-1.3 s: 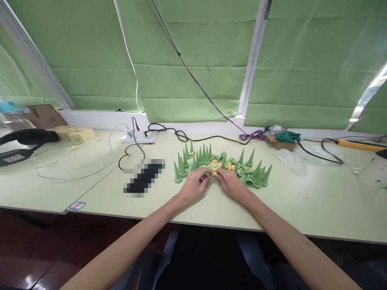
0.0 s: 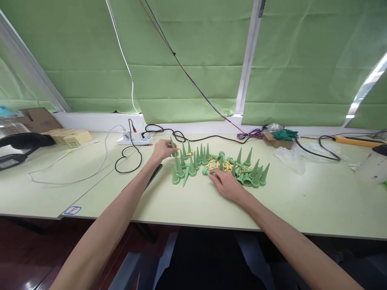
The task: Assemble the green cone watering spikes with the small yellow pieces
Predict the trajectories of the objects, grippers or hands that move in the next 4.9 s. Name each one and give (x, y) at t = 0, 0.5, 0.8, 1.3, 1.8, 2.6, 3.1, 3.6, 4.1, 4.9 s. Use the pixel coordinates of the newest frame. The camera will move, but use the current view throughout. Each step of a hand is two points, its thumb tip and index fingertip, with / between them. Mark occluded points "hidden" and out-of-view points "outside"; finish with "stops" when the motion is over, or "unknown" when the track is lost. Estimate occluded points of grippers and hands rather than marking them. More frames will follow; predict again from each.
green cone watering spike: (186, 176) (186, 176) (186, 176) (186, 176) (189, 173) (194, 168) (198, 168) (197, 167) (199, 168) (201, 170)
left hand: (180, 151)/(177, 149) (180, 160)/(180, 155) (176, 160)/(175, 150) (168, 145)/(167, 148) (197, 163)/(193, 152) (199, 168)/(197, 167) (204, 169)/(200, 172) (202, 167)/(199, 172) (204, 170)/(201, 175) (207, 170)/(205, 175)
right hand: (211, 175)/(209, 178) (210, 177)/(210, 181) (210, 177)/(210, 181) (209, 178)/(210, 183) (210, 179)/(209, 183) (216, 174)/(211, 170) (216, 177)/(210, 173) stops

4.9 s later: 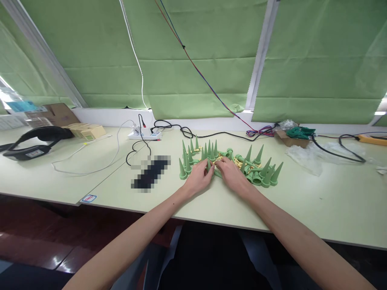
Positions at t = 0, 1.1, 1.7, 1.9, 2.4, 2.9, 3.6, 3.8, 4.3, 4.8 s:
small yellow valve piece: (215, 162) (214, 167) (215, 167) (215, 168) (213, 170) (210, 168) (212, 171) (212, 172) (214, 174) (214, 174)
right hand: (220, 166)/(215, 170) (216, 169)/(215, 172) (218, 168)/(216, 172) (218, 168)/(216, 172) (215, 172)/(214, 174) (214, 176)/(210, 175) (214, 173)/(212, 172) (216, 170)/(213, 170) (232, 135)/(227, 135) (235, 162)/(232, 161)

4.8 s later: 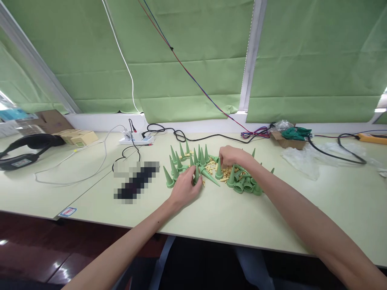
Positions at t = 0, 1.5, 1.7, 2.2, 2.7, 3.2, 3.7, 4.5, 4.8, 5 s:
green cone watering spike: (197, 175) (195, 173) (196, 171) (192, 169) (191, 169) (193, 168) (193, 167) (195, 173) stops
small yellow valve piece: (222, 167) (201, 169) (202, 179) (203, 174) (203, 175) (201, 176) (202, 177) (205, 177) stops
left hand: (201, 176)/(198, 179) (200, 178)/(195, 180) (200, 176)/(198, 176) (197, 169)/(196, 173) (196, 170)/(198, 172) (197, 171)/(197, 175) (198, 171)/(198, 175) (201, 174)/(200, 177) stops
right hand: (227, 168)/(224, 167) (201, 169)/(203, 171) (203, 184)/(201, 185) (205, 179)/(200, 174) (207, 177)/(201, 177) (205, 179)/(198, 178) (206, 178)/(202, 180) (208, 176)/(207, 182) (208, 175)/(211, 186) (207, 176)/(209, 185)

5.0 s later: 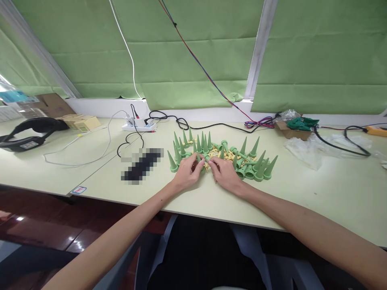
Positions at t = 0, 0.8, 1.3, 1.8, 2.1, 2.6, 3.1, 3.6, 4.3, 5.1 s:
right hand: (209, 161)/(211, 171) (208, 160)/(213, 171) (210, 162)/(214, 170) (208, 163)/(208, 166) (209, 162)/(213, 171) (207, 163)/(206, 163) (207, 164)/(206, 165) (206, 162)/(209, 168) (206, 164)/(207, 167) (207, 162)/(211, 171)

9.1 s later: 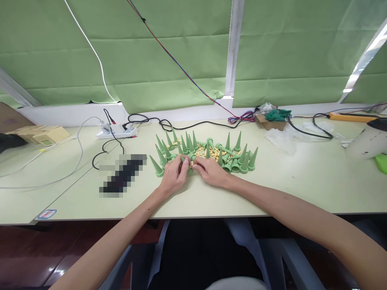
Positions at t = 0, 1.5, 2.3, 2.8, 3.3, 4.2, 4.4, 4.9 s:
right hand: (193, 165)/(196, 171) (191, 165)/(194, 169) (193, 165)/(194, 168) (193, 165)/(194, 167) (193, 164)/(193, 166) (193, 165)/(193, 167) (193, 165)/(194, 168) (192, 165)/(192, 162)

